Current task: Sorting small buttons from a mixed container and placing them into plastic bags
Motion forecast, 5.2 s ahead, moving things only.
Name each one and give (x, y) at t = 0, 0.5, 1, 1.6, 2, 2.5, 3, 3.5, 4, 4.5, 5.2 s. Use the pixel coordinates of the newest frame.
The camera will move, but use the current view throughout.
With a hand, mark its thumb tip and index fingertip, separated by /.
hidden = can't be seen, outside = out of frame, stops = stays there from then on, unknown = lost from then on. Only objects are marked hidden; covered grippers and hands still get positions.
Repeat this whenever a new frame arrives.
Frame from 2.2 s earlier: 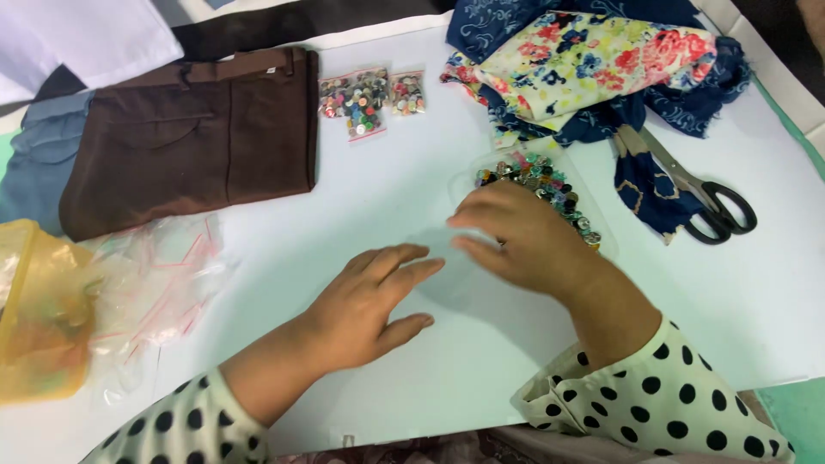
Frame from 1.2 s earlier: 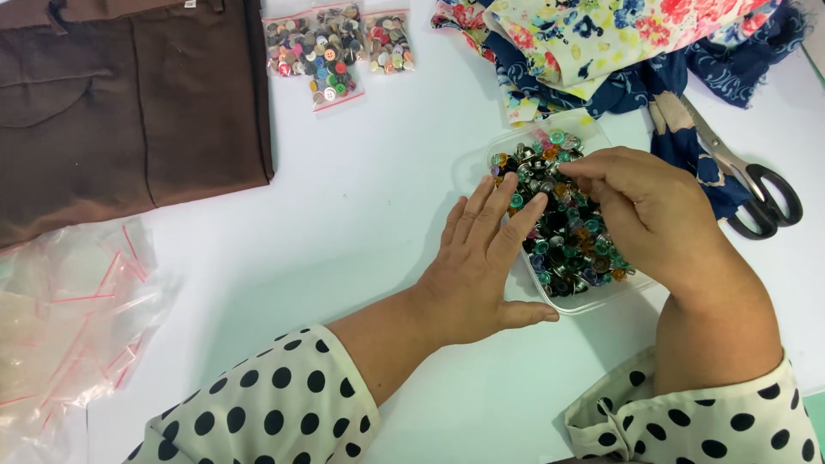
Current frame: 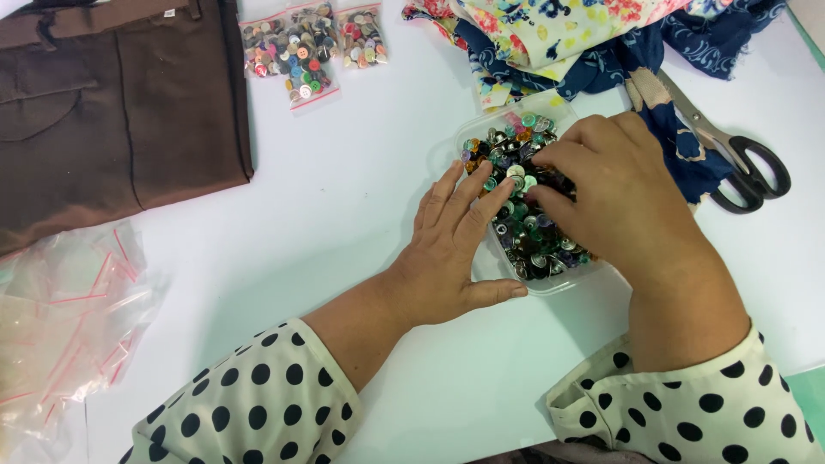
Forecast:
teal button: hidden hidden hidden hidden hidden hidden hidden hidden (326, 303) (338, 306) (354, 311)
teal button: hidden hidden hidden hidden hidden hidden hidden hidden hidden (343, 312) (365, 309)
left hand: (523, 290)/(508, 185) (524, 290)/(508, 187) (524, 292)/(510, 189) (523, 292)/(512, 191) (524, 291)/(512, 191) (524, 291)/(513, 192) (523, 289)/(512, 188) (392, 307)/(401, 287) (328, 312)/(317, 303) (338, 323)/(334, 291) (335, 318)/(331, 284)
right hand: (531, 193)/(533, 164) (523, 187)/(524, 171) (573, 146)/(562, 140) (563, 163)/(548, 153) (536, 196)/(539, 175) (541, 182)/(531, 181) (522, 191)/(542, 201) (407, 306)/(398, 297) (325, 301)/(319, 302) (347, 319)/(332, 310) (536, 245)/(522, 221)

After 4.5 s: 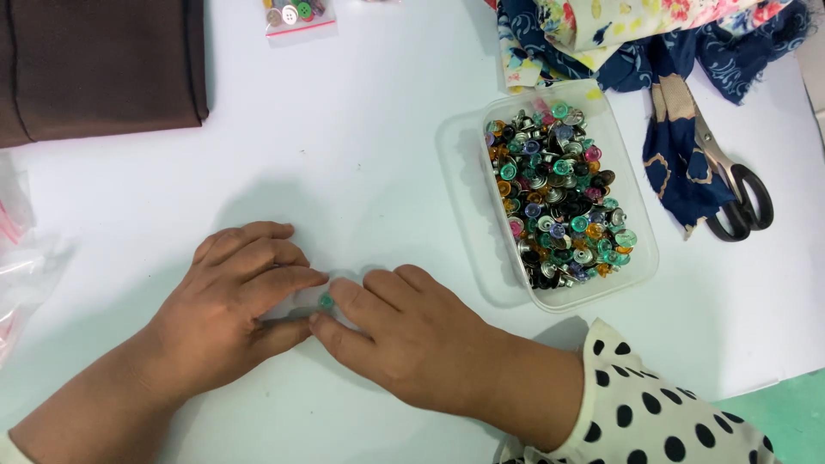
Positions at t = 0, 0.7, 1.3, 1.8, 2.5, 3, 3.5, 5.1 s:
teal button: (318, 295) (335, 301) stops
teal button: (326, 302) (353, 306) stops
purple button: hidden hidden hidden hidden hidden hidden (362, 281) (349, 297)
left hand: (319, 316)/(320, 278) (318, 310)/(319, 270) (383, 306)/(389, 282) (525, 218)/(523, 214) (536, 218)/(549, 194) (445, 309)/(453, 329) (296, 318)/(281, 326) unknown
right hand: (347, 322)/(327, 308) (556, 249)/(544, 219) (571, 224)/(555, 205) (561, 214)/(549, 220) (585, 199)/(587, 208) (490, 306)/(483, 306) (367, 280)/(350, 273) (578, 215)/(585, 180)

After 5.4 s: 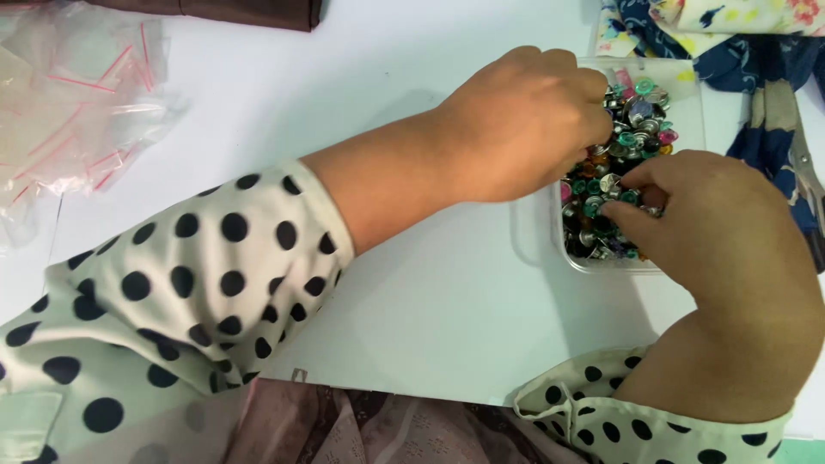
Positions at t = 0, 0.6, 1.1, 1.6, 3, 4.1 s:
left hand: (564, 129)/(566, 147) (554, 124)/(575, 125) (347, 242)/(339, 243) (353, 231)/(353, 215) (569, 181)/(568, 190) (340, 172)/(338, 165)
right hand: (614, 209)/(626, 193) (631, 188)/(627, 185) (391, 245)/(386, 243) (399, 226)/(408, 224) (690, 204)/(670, 181) (414, 209)/(426, 207)

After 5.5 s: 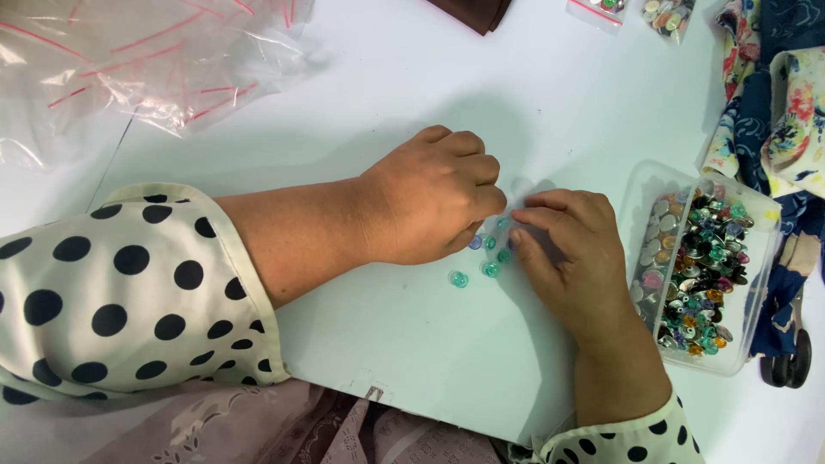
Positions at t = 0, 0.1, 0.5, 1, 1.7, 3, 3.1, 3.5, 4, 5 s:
purple button: (476, 241) (476, 241) (478, 242) (634, 261) hidden hidden hidden hidden hidden hidden
purple button: (512, 242) (512, 242) (512, 245) (775, 252) hidden hidden hidden hidden hidden hidden
purple button: hidden hidden hidden hidden hidden (805, 304) (801, 304) (822, 299) (794, 293) (605, 321)
left hand: (471, 220)/(474, 213) (471, 227)/(477, 222) (465, 242)/(475, 226) (631, 275)/(644, 260) (690, 284)/(700, 281) (686, 215)/(691, 226) (684, 217)/(694, 224) (673, 212)/(678, 212) (667, 216)/(705, 224) (523, 292)/(528, 279)
right hand: (517, 223)/(518, 216) (527, 229)/(519, 222) (521, 243)/(522, 236) (799, 275)/(813, 271) (730, 333)/(738, 359) (807, 311)/(815, 311) (798, 313)/(806, 302) (820, 309)/outside (795, 303)/(805, 287) (616, 322)/(609, 327)

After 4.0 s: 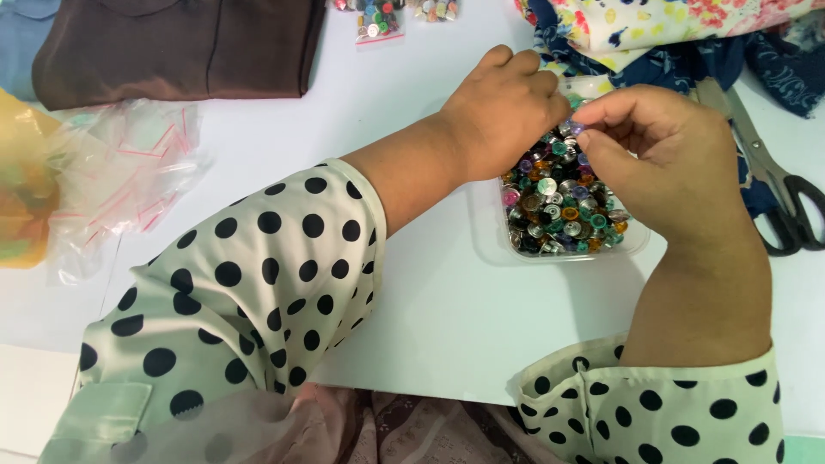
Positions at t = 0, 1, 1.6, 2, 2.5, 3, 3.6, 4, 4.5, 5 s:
purple button: (577, 130) (385, 224) hidden hidden hidden hidden hidden hidden hidden hidden
left hand: (505, 132)/(540, 121) (345, 234)/(340, 222) (545, 181)/(552, 147) (413, 182)/(418, 161) (310, 171)/(308, 154) (304, 166)/(304, 155) (315, 172)/(314, 159) (404, 175)/(407, 163) (520, 116)/(546, 126) (512, 113)/(528, 117)
right hand: (587, 138)/(579, 120) (399, 222)/(381, 225) (607, 138)/(588, 111) (616, 153)/(580, 154) (551, 184)/(515, 170) (512, 196)/(507, 159) (605, 125)/(595, 110) (572, 136)/(547, 120) (579, 143)/(575, 126) (573, 136)/(572, 122)

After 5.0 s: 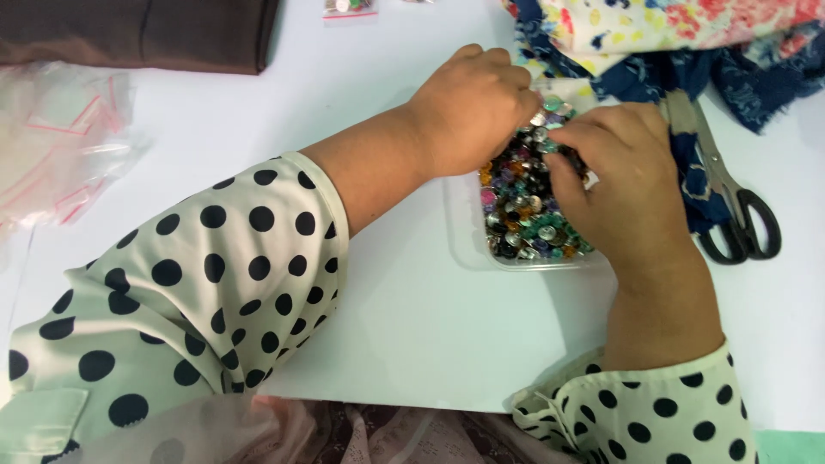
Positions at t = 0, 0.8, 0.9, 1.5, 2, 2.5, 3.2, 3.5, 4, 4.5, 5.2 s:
teal button: hidden (319, 199) (336, 210) (339, 238) stops
teal button: hidden hidden hidden hidden hidden hidden hidden (345, 198) (295, 236) (297, 244) (300, 255)
teal button: hidden hidden hidden hidden hidden hidden hidden hidden (306, 229) (326, 230) (326, 230)
left hand: (488, 116)/(505, 122) (281, 228)/(277, 220) (281, 230)/(277, 220) (280, 235)/(285, 211) (343, 183)/(345, 179) (484, 119)/(484, 118) (462, 131)/(474, 135) (328, 193)/(319, 195) (280, 235)/(273, 235) (281, 242)/(272, 244) (272, 206)/(272, 192)
right hand: (552, 148)/(553, 134) (300, 202)/(288, 189) (319, 207)/(305, 197) (332, 213)/(310, 201) (581, 93)/(556, 87) (576, 112)/(549, 102) (571, 100)/(571, 93) (454, 141)/(453, 150) (285, 248)/(286, 245) (303, 249)/(306, 240) (340, 235)/(332, 226)

